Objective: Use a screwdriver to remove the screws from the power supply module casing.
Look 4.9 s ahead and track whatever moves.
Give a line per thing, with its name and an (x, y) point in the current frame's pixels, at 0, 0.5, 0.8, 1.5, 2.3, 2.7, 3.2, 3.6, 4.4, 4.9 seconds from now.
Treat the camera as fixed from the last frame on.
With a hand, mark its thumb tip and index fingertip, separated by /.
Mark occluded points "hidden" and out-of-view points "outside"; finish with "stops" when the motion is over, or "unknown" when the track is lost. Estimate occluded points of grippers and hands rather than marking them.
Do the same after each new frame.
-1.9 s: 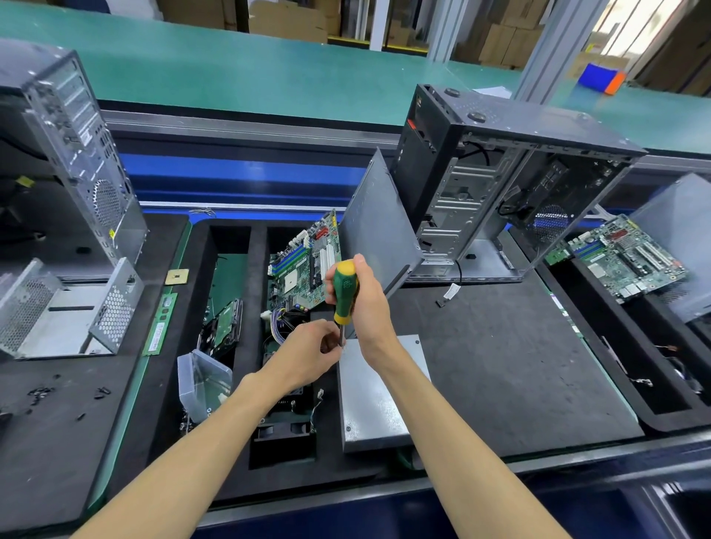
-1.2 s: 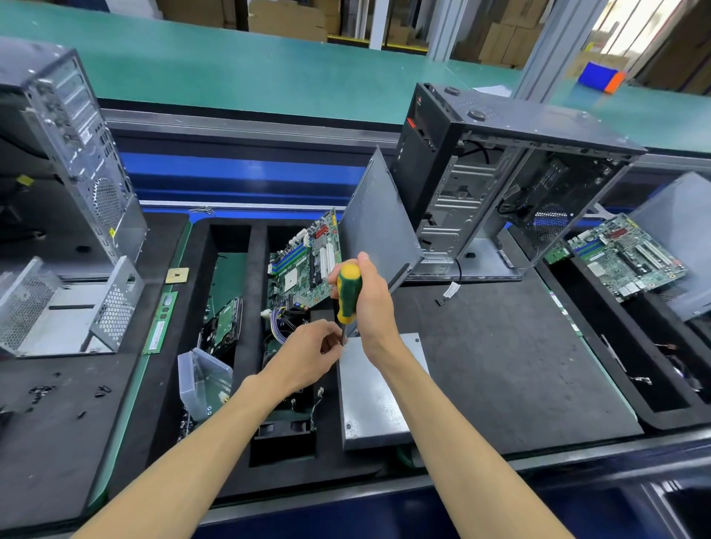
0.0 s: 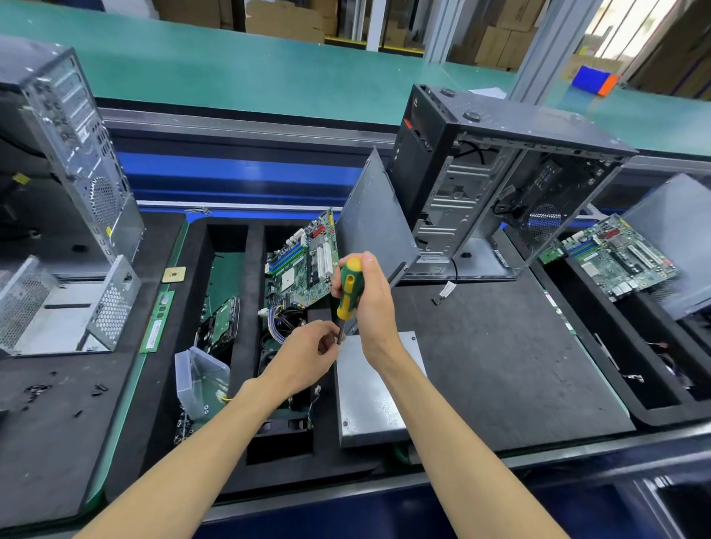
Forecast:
green and yellow screwdriver: (349, 292) (345, 292) (350, 296) (392, 304) (426, 328) (396, 372) (384, 379) (386, 378) (384, 383) (351, 403)
small black screw: (339, 343) (338, 343) (339, 342) (343, 332) (362, 372) hidden hidden hidden hidden hidden
left hand: (335, 346)/(342, 342) (339, 345)/(338, 346) (339, 345)/(338, 345) (333, 337)/(343, 331) (338, 381)/(349, 365) (333, 425)/(336, 419) (337, 430)/(340, 418) (335, 430)/(343, 418) (337, 430)/(346, 418) (347, 418)/(358, 428)
right hand: (359, 256)/(339, 270) (353, 261)/(337, 269) (363, 258)/(342, 270) (414, 255)/(386, 283) (450, 281)/(423, 318) (409, 315)/(388, 359) (394, 324)/(376, 370) (395, 325)/(378, 370) (385, 333)/(372, 377) (327, 375)/(326, 374)

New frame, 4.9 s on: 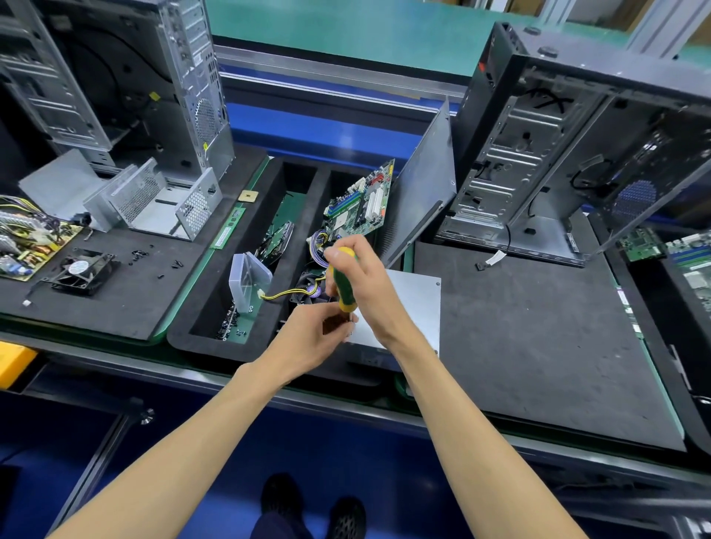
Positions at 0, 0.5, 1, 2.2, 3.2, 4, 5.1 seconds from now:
green and yellow screwdriver: (344, 289) (346, 282) (355, 281) (346, 280) (347, 282) (362, 274) (430, 258)
small black screw: hidden hidden hidden hidden hidden (351, 332) (374, 303)
left hand: (350, 324)/(355, 331) (355, 323)/(354, 326) (358, 320)/(361, 320) (356, 319)/(347, 325) (359, 317)/(347, 316) (343, 334)/(350, 332) (366, 302)/(374, 300)
right hand: (325, 252)/(331, 264) (332, 238)/(339, 253) (344, 236)/(337, 261) (337, 235)/(329, 248) (334, 240)/(334, 252) (370, 237)/(345, 241) (450, 223)/(423, 231)

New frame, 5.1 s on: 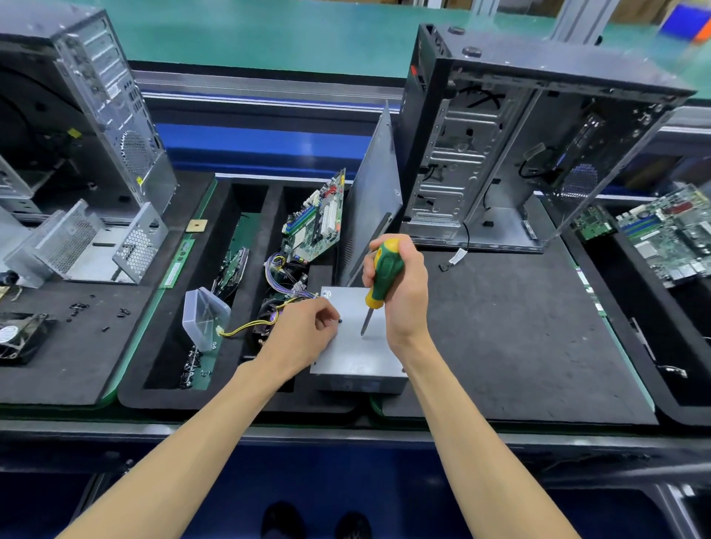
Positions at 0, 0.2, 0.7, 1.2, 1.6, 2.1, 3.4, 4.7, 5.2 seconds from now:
green and yellow screwdriver: (381, 280) (380, 281) (397, 292) (440, 317) (440, 317) (432, 314) (412, 326) (415, 326) (418, 325)
left hand: (329, 327)/(336, 324) (331, 325)/(338, 315) (345, 327)/(360, 325) (392, 356)/(409, 357) (391, 357)/(410, 359) (404, 360)/(407, 362) (404, 363)/(408, 364) (401, 360)/(410, 360) (407, 362)/(405, 365)
right hand: (396, 241)/(370, 252) (391, 243)/(366, 255) (414, 246)/(380, 276) (464, 274)/(424, 300) (462, 276)/(423, 302) (449, 272)/(413, 299) (414, 271)/(390, 314) (434, 259)/(394, 304) (436, 267)/(398, 315)

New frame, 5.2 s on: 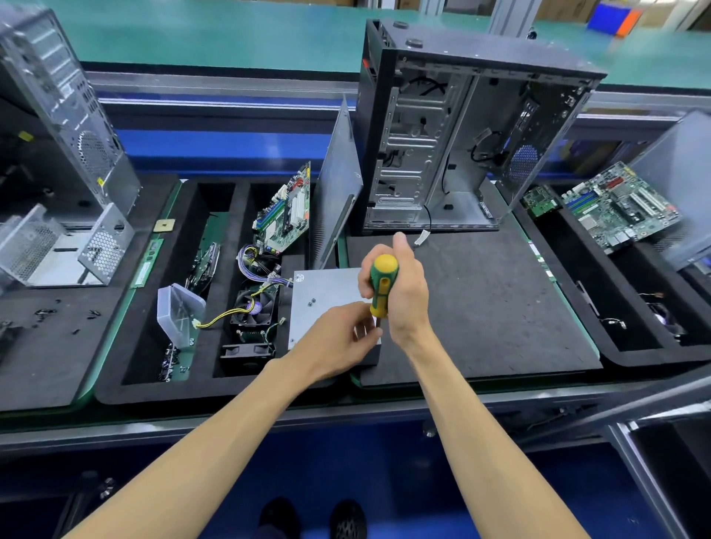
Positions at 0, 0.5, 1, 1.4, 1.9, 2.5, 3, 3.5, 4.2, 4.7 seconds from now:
green and yellow screwdriver: (381, 287) (378, 286) (380, 287) (380, 281) (381, 283) (398, 277) (407, 269) (378, 257) (353, 243) (348, 234)
small black screw: hidden hidden hidden hidden hidden (377, 338) (375, 332) (322, 302) (305, 305) (303, 305)
left hand: (378, 329)/(376, 331) (382, 326)/(379, 328) (386, 325)/(377, 323) (382, 322)/(371, 321) (383, 325)/(377, 320) (372, 337)/(376, 332) (373, 333)/(369, 331) (318, 304)/(316, 305) (304, 307)/(304, 301) (282, 288)/(301, 287)
right hand: (394, 233)/(363, 279) (382, 241)/(359, 267) (375, 243)/(365, 269) (368, 248)/(372, 252) (379, 247)/(368, 259) (386, 251)/(388, 257) (398, 242)/(397, 250) (367, 230)/(367, 239) (340, 218)/(343, 225) (335, 213)/(337, 220)

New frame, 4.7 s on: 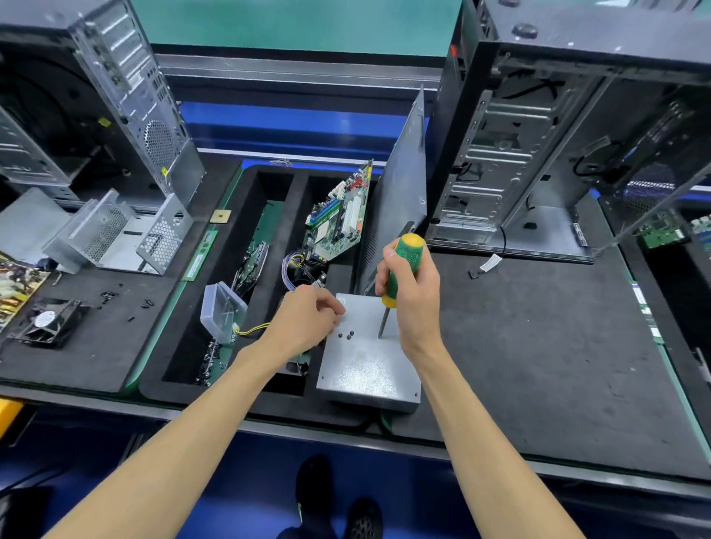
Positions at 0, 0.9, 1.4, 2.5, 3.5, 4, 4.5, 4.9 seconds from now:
green and yellow screwdriver: (399, 277) (441, 257) (440, 257) (442, 253) (435, 252) (439, 246) (440, 254) (428, 256)
left hand: (320, 314)/(340, 316) (403, 290)/(418, 297) (403, 290)/(421, 300) (423, 302)/(423, 301) (424, 300)/(420, 302) (429, 295)/(417, 286) (420, 303)/(416, 305) (410, 304)/(414, 302)
right hand: (386, 250)/(388, 258) (457, 222)/(436, 241) (455, 223)/(432, 242) (456, 220)/(434, 238) (438, 219)/(421, 240) (423, 233)/(423, 248) (416, 257)/(424, 275) (401, 251)/(411, 262)

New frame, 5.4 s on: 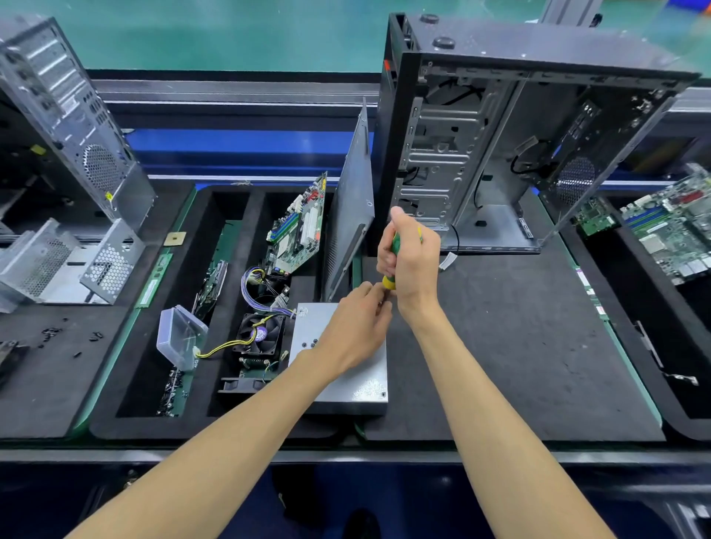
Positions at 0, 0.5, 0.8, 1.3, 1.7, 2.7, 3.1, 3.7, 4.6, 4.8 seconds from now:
green and yellow screwdriver: (392, 261) (383, 259) (386, 249) (382, 252) (397, 255) (386, 251) stops
left hand: (389, 301)/(386, 307) (383, 300)/(384, 311) (386, 299)/(381, 307) (384, 297)/(380, 307) (393, 308)/(389, 284) (385, 297)/(381, 308) (385, 299)/(384, 304) (385, 298)/(385, 299) (384, 298)/(376, 312) (388, 298)/(376, 309)
right hand: (389, 212)/(392, 254) (368, 228)/(377, 256) (386, 210)/(379, 221) (380, 208)/(371, 234) (403, 216)/(390, 228) (392, 211)/(389, 212) (392, 215)/(375, 230) (401, 207)/(389, 213) (368, 214)/(377, 229) (383, 216)/(381, 219)

